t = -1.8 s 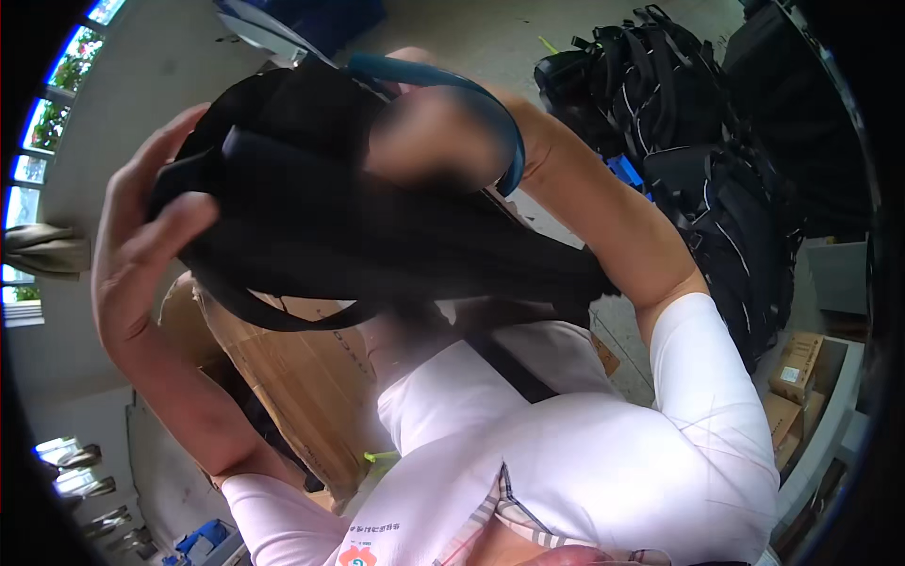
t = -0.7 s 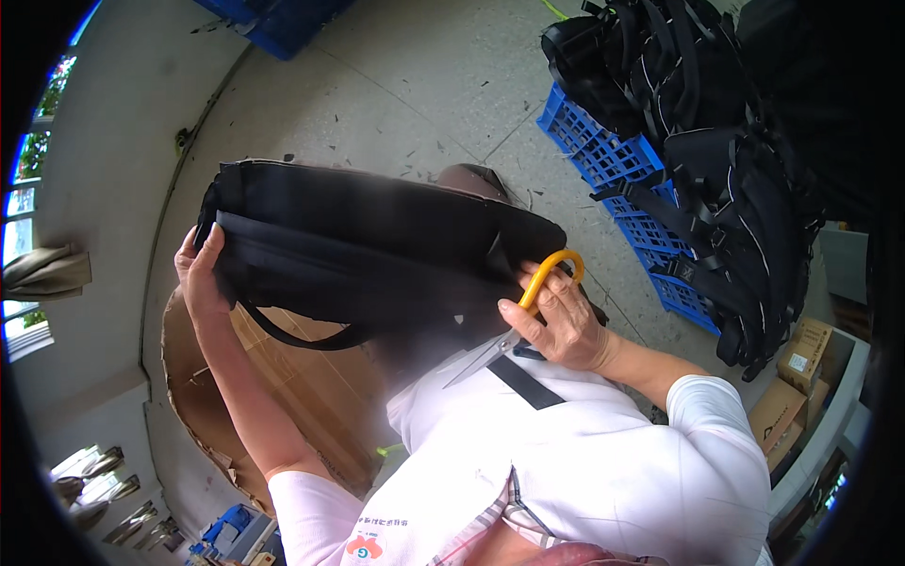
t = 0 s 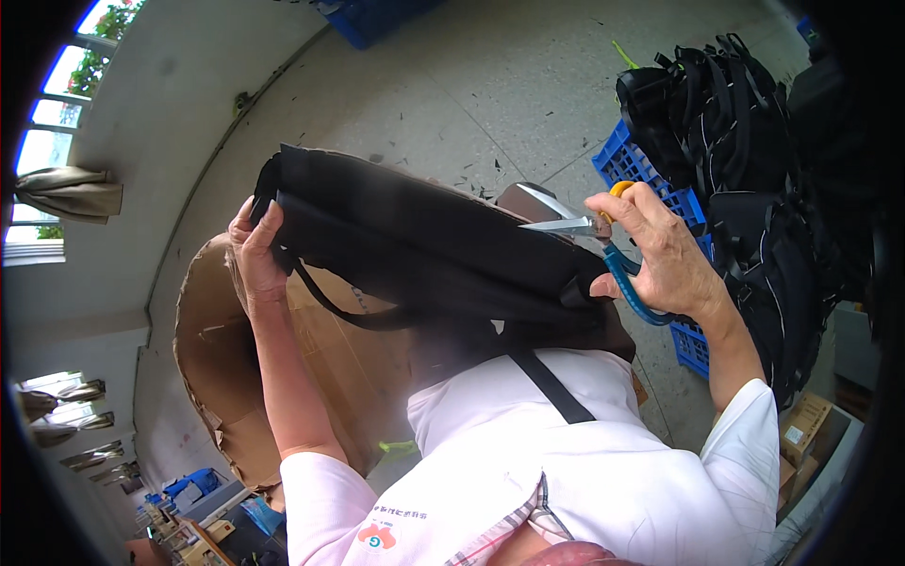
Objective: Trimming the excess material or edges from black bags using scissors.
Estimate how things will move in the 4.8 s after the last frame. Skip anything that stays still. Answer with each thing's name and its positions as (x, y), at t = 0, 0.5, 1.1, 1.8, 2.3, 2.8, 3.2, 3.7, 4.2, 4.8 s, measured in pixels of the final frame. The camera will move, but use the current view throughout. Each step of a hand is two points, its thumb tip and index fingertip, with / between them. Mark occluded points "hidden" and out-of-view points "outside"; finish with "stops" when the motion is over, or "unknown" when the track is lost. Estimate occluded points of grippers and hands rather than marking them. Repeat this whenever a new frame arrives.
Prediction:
scissors with blue and yellow handles: (600, 231) (555, 228) (531, 226) (510, 214) (501, 213) (490, 215) (468, 217) (483, 203) (460, 177) (498, 166)
black backpack panel with white lining: (431, 248) (421, 251) (419, 255) (417, 257) (412, 260) (403, 261) (401, 266) (401, 264) (416, 249) (431, 251)
left hand: (275, 205)/(277, 193) (277, 217)/(279, 203) (283, 224)/(285, 206) (286, 228)/(291, 209) (287, 233)/(290, 217) (286, 243)/(287, 224) (287, 251)/(283, 230) (284, 241)/(281, 224) (301, 224)/(296, 216) (326, 216)/(308, 218)
right hand: (585, 293)/(598, 205) (548, 283)/(561, 217) (523, 278)/(535, 215) (507, 266)/(518, 199) (496, 261)/(509, 204) (484, 262)/(496, 206) (461, 263)/(476, 209) (473, 267)/(484, 190) (451, 250)/(462, 162) (494, 241)/(501, 153)

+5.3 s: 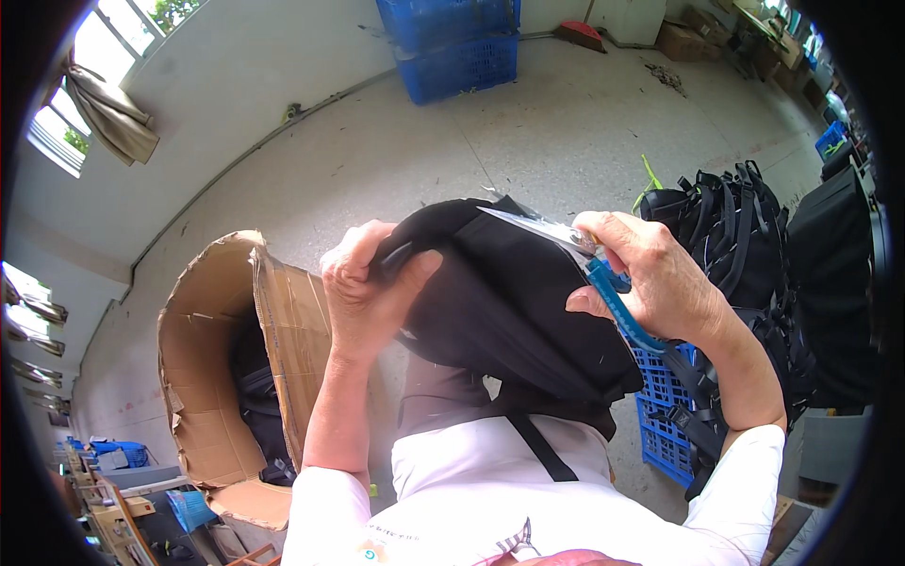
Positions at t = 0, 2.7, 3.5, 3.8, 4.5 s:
scissors with blue and yellow handles: (584, 245) (608, 302) (596, 307) (592, 305) (589, 296)
black backpack panel with white lining: (506, 304) (462, 353) (460, 355) (463, 355) (469, 360)
left hand: (438, 259)/(410, 240) (412, 336)/(371, 299) (412, 343)/(392, 310) (416, 347)/(396, 309) (432, 351)/(446, 317)
right hand: (565, 303)/(585, 239) (590, 357)/(606, 291) (583, 356)/(594, 296) (581, 352)/(595, 293) (594, 333)/(595, 278)

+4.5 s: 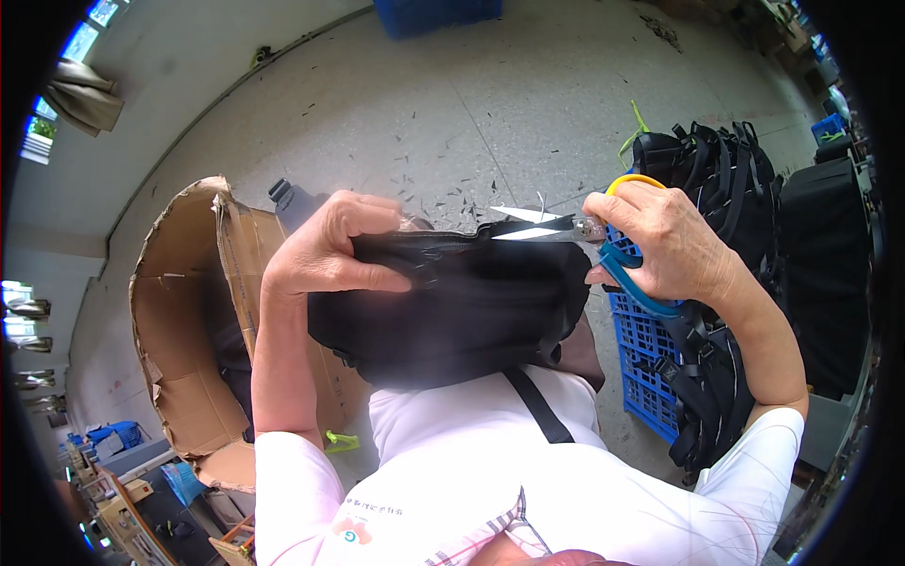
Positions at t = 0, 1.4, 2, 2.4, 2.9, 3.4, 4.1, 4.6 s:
scissors with blue and yellow handles: (585, 231) (566, 215) (562, 233) (562, 250) (547, 239) (514, 239) (485, 260) (485, 254)
black backpack panel with white lining: (450, 300) (431, 297) (423, 324) (410, 333) (403, 334) (399, 328) (394, 335) (388, 333)
left hand: (406, 291)/(422, 251) (294, 263)/(278, 241) (280, 303)/(253, 288) (280, 321)/(255, 304) (285, 345)/(260, 325) (290, 347)/(266, 328) (290, 349)/(268, 330) (288, 340)/(272, 325)
right hand: (589, 273)/(592, 211) (553, 259)/(541, 211) (573, 305)/(570, 218) (566, 308)/(571, 243) (570, 313)/(548, 224) (537, 286)/(512, 220) (506, 292)/(485, 236) (506, 289)/(486, 229)

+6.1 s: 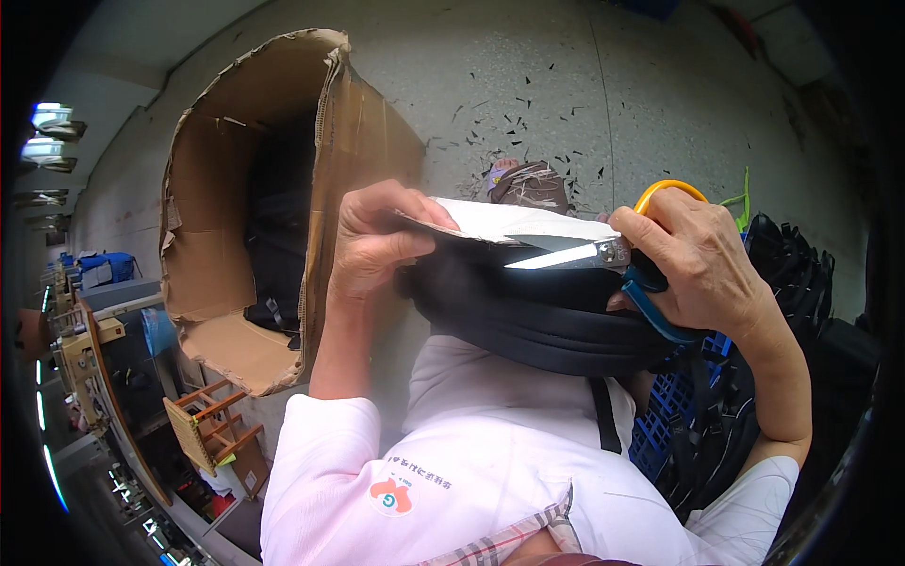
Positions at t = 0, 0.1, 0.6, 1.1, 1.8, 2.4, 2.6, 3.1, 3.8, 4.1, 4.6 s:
scissors with blue and yellow handles: (611, 253) (608, 255) (607, 251) (598, 250) (578, 239) (579, 234) (583, 239) (555, 216) (618, 166) (748, 200) (691, 273)
black backpack panel with white lining: (526, 293) (523, 294) (519, 299) (517, 296) (511, 287) (512, 282) (512, 282) (505, 278) (510, 257) (409, 143) (321, 179)
left hand: (431, 248)/(423, 229) (432, 250)/(423, 231) (430, 262)/(420, 240) (441, 248)/(428, 227) (452, 236)/(437, 212) (467, 228)/(460, 208) (475, 230)/(466, 207) (474, 237)/(463, 211) (425, 196)/(418, 181) (246, 177)/(253, 168) (208, 200)/(221, 199)
right hand: (612, 301)/(624, 228) (611, 302)/(623, 228) (611, 296)/(619, 222) (598, 293)/(612, 234) (576, 283)/(598, 226) (575, 278)/(590, 220) (578, 279)/(589, 222) (551, 277)/(566, 202) (592, 214)/(607, 151) (721, 203)/(728, 172) (671, 282)/(678, 261)

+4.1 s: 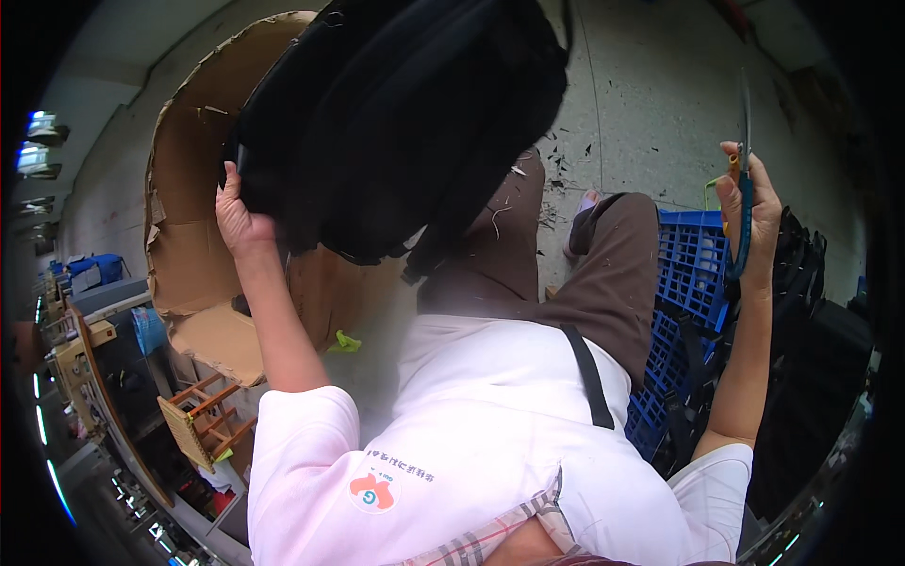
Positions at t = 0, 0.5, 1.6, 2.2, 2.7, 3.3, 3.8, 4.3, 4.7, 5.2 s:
scissors with blue and yellow handles: (744, 177) (685, 250) (710, 280) (687, 492) (714, 444) (719, 430) (693, 360) (560, 347) (808, 317) (730, 267)
black backpack panel with white lining: (396, 120) (306, 161) hidden hidden hidden hidden hidden hidden hidden hidden
black backpack panel with straps: hidden hidden (700, 422) (700, 422) (700, 422) (710, 428) (661, 246) (607, 249) (650, 189) (583, 192)
left hand: (230, 159)/(237, 151) (192, 187)/(205, 185) (208, 198)/(204, 203) (579, 187)/(585, 162) (519, 176)/(530, 157) (516, 186)/(525, 175) (629, 79)/(668, 118) (620, 131)/(638, 114) (637, 107)/(643, 81) outside
right hand: (716, 179)/(722, 149) (664, 259)/(671, 239) (685, 275)/(706, 257) (691, 473)/(690, 481) (707, 450)/(719, 446) (716, 439)/(724, 435) (686, 369)/(712, 356) (574, 348)/(587, 340) (787, 318)/(832, 314) (707, 289)/(728, 254)

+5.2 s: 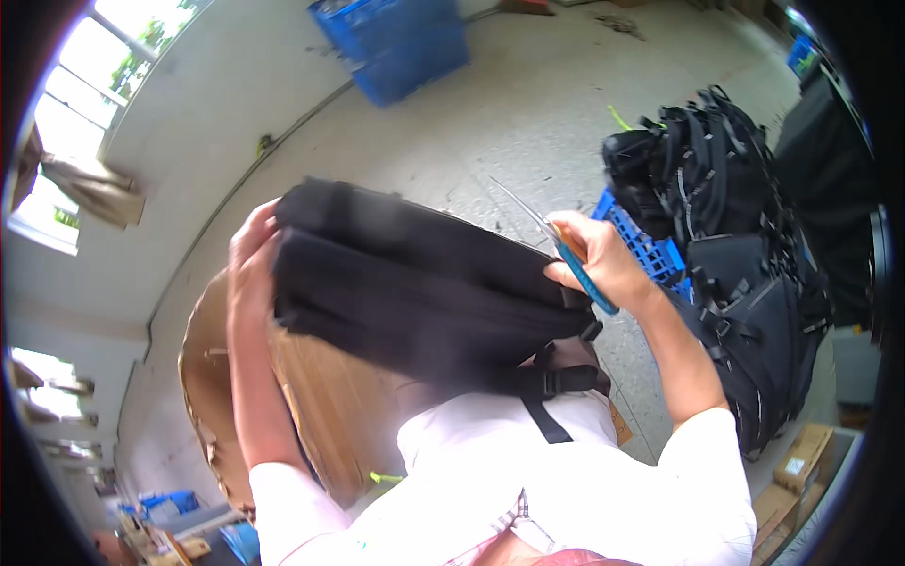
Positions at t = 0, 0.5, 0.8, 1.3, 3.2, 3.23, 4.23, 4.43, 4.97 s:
scissors with blue and yellow handles: (557, 239) (542, 257) (515, 245) (511, 257) (497, 203) (491, 202) (456, 212) (472, 212) (474, 202)
black backpack panel with straps: (424, 290) (441, 290) (441, 295) (441, 293) (444, 283) (445, 283) (453, 288) (460, 290) (464, 292)
left hand: (284, 229)/(292, 201) (329, 228)/(327, 212) (323, 235)/(319, 222) (319, 243)/(319, 238) (335, 235)/(337, 225) (337, 234)/(339, 225) (358, 245)/(353, 237) (367, 248)/(360, 240) (378, 251)/(369, 246)
right hand: (548, 274)/(548, 232) (533, 311)/(541, 244) (512, 298)/(515, 230) (504, 299)/(514, 253) (476, 263)/(486, 184) (474, 265)/(484, 187) (456, 267)/(466, 205) (472, 266)/(481, 204) (480, 257)/(484, 198)

